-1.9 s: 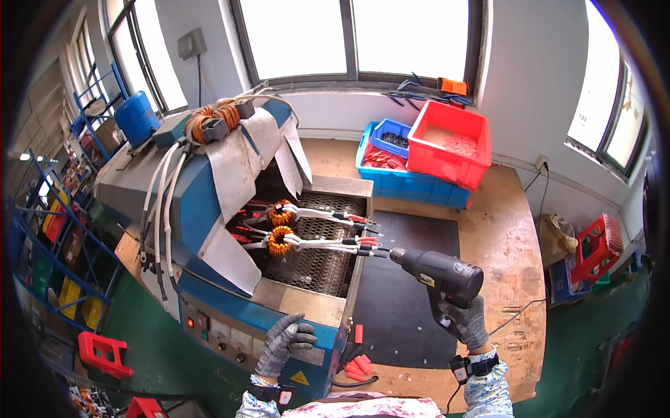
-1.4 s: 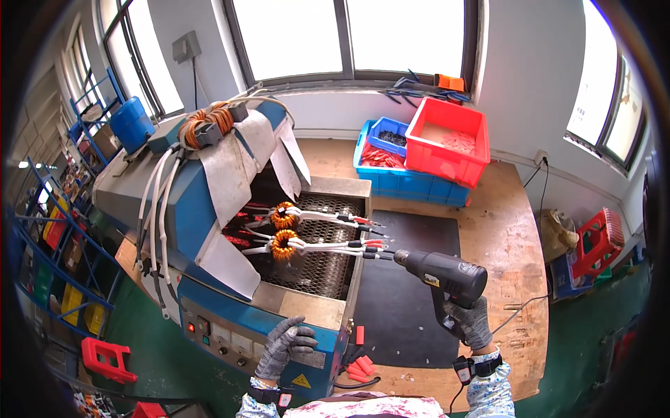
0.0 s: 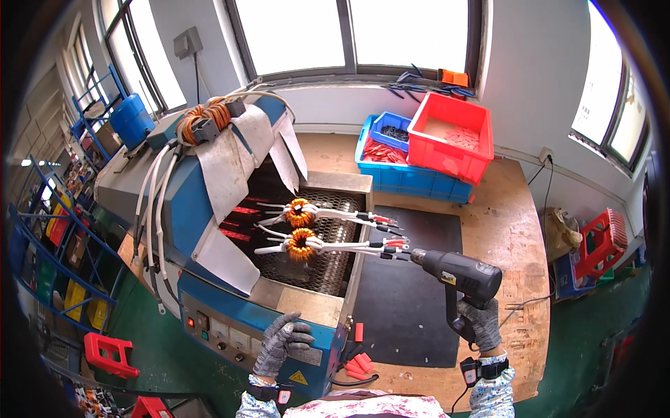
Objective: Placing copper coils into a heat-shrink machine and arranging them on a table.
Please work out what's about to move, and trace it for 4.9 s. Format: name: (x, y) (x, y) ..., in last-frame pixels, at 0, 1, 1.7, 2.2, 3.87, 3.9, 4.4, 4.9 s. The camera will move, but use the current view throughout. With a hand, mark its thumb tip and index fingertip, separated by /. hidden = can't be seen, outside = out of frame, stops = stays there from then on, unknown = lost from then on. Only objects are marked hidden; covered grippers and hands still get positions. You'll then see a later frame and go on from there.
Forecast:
black heat gun: (463, 277) (467, 281) (458, 300) (470, 298) hidden hidden hidden hidden
copper coil with white leads: (301, 243) (301, 243) (301, 243) (341, 242) (408, 333) (385, 352) hidden hidden
copper coil with white leads: (300, 212) (300, 212) (300, 212) (333, 211) hidden hidden hidden hidden
right hand: (458, 306)/(462, 297) (462, 312)/(466, 304) (460, 325)/(466, 313) (451, 313)/(466, 298) (509, 316)/(478, 308) (498, 324)/(462, 319) outside unknown

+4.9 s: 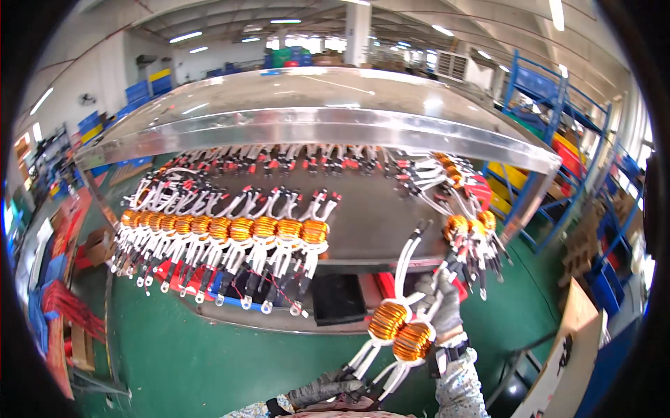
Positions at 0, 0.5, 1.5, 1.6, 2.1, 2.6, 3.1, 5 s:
copper coil with white leads: (388, 320) (334, 226) (337, 231) (337, 231) (337, 231) (337, 231) (337, 231) hidden
copper coil with white leads: (414, 342) (361, 235) (361, 243) (360, 233) stops
copper coil with white leads: (456, 227) (456, 227) (456, 227) (456, 227) (456, 227) (450, 229) (438, 231) (584, 270)
copper coil with white leads: (474, 227) (474, 227) (474, 227) (474, 227) (474, 227) (465, 235) (454, 233) (589, 284)
left hand: (359, 379)/(368, 377) (341, 287)/(337, 284) (333, 327)/(328, 316) (331, 348)/(330, 339) (421, 305)/(419, 297) (439, 227)/(436, 229) (436, 233)/(430, 228) (579, 283)/(587, 272)
right hand: (447, 272)/(433, 278) (354, 224)/(351, 220) (367, 245)/(370, 241) (368, 264)/(366, 249) (480, 241)/(473, 221) (472, 250)/(465, 221) (459, 240)/(444, 241) (580, 286)/(586, 291)

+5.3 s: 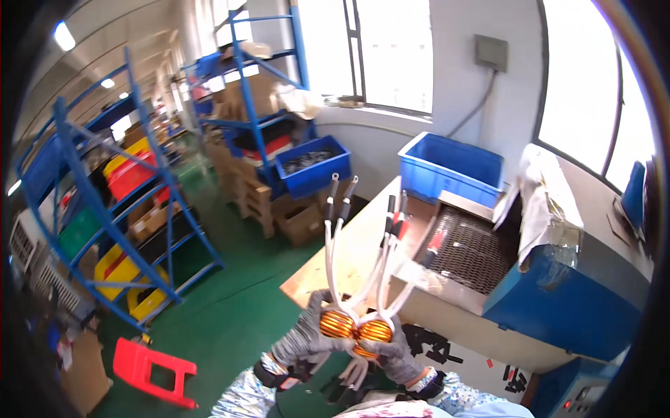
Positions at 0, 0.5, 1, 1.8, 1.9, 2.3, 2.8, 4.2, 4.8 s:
copper coil with white leads: (337, 324) (429, 234) (477, 246) (509, 243) stops
copper coil with white leads: (374, 336) (438, 258) (479, 257) (524, 268) stops
left hand: (354, 345)/(339, 299) (423, 260)/(433, 236) (471, 256)/(487, 254) (405, 277)/(427, 276) (388, 286)/(405, 287) (378, 328)/(391, 334) outside unknown
right hand: (366, 344)/(372, 318) (421, 282)/(439, 267) (464, 267)/(474, 267) (461, 284)/(485, 285) (450, 292)/(469, 290) (409, 335)/(421, 337) outside unknown

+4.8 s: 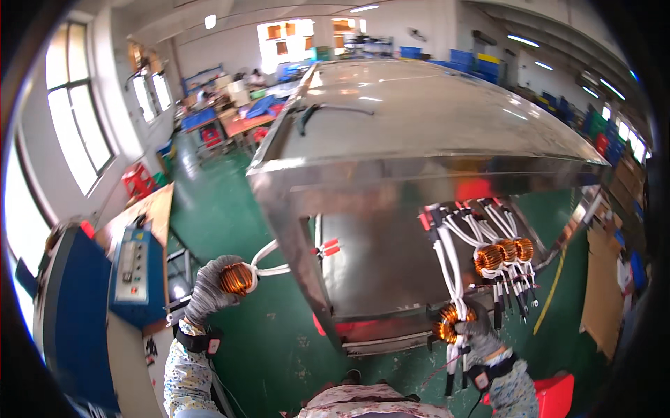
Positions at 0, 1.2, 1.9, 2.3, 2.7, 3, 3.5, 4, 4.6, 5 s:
copper coil with white leads: (237, 278) hidden hidden outside outside hidden hidden hidden hidden hidden
copper coil with white leads: (454, 322) outside outside outside outside outside hidden hidden hidden hidden
left hand: (247, 296)/(243, 263) outside unknown
right hand: (460, 329)/(455, 306) outside outside outside outside outside unknown

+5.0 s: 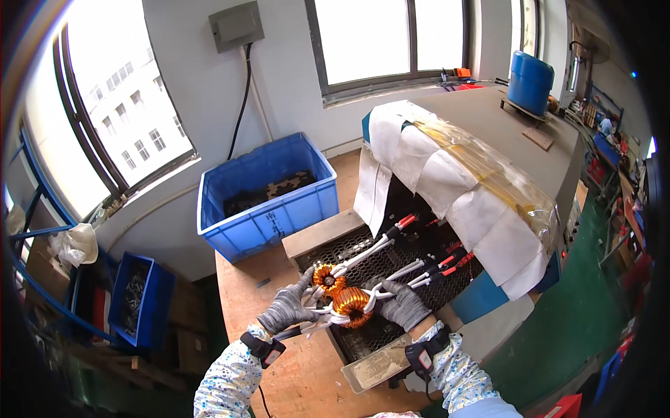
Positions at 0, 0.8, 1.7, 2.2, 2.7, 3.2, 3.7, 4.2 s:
copper coil with white leads: (329, 279) (352, 270) stops
copper coil with white leads: (353, 306) (386, 291) stops
left hand: (323, 317)/(312, 266) (273, 348)/(246, 327) (292, 337)/(271, 317) (339, 414)/(346, 395) outside unknown
right hand: (385, 280)/(377, 281) (406, 284)/(413, 271) (397, 301)/(400, 279) outside outside unknown

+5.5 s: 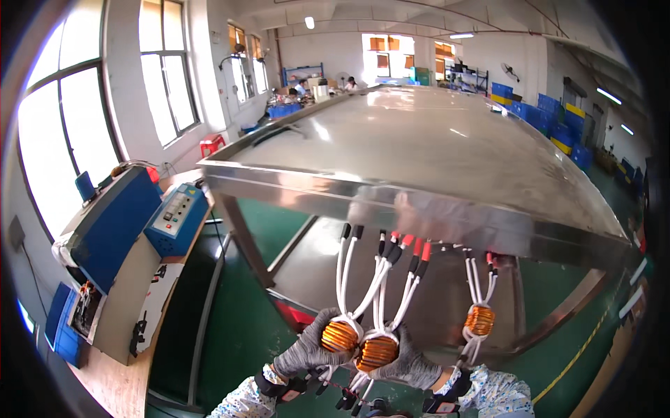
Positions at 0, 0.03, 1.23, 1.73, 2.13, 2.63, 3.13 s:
copper coil with white leads: (339, 335) (328, 342) (102, 363) (84, 354) (70, 346) (76, 334) (77, 329)
copper coil with white leads: (377, 353) (366, 359) (124, 364) (105, 359) (92, 347) (81, 331) (81, 323)
left hand: (351, 361)/(343, 316) (343, 366)/(336, 320) (123, 376)/(112, 360) (100, 366)/(92, 355) (78, 355)/(77, 347) (79, 339)/(82, 334) (80, 333)/(84, 330)
right hand: (365, 375)/(382, 332) (359, 380)/(374, 336) (135, 379)/(129, 365) (110, 369)/(109, 360) (96, 353)/(98, 346) (85, 337)/(87, 332) (85, 330)/(88, 326)

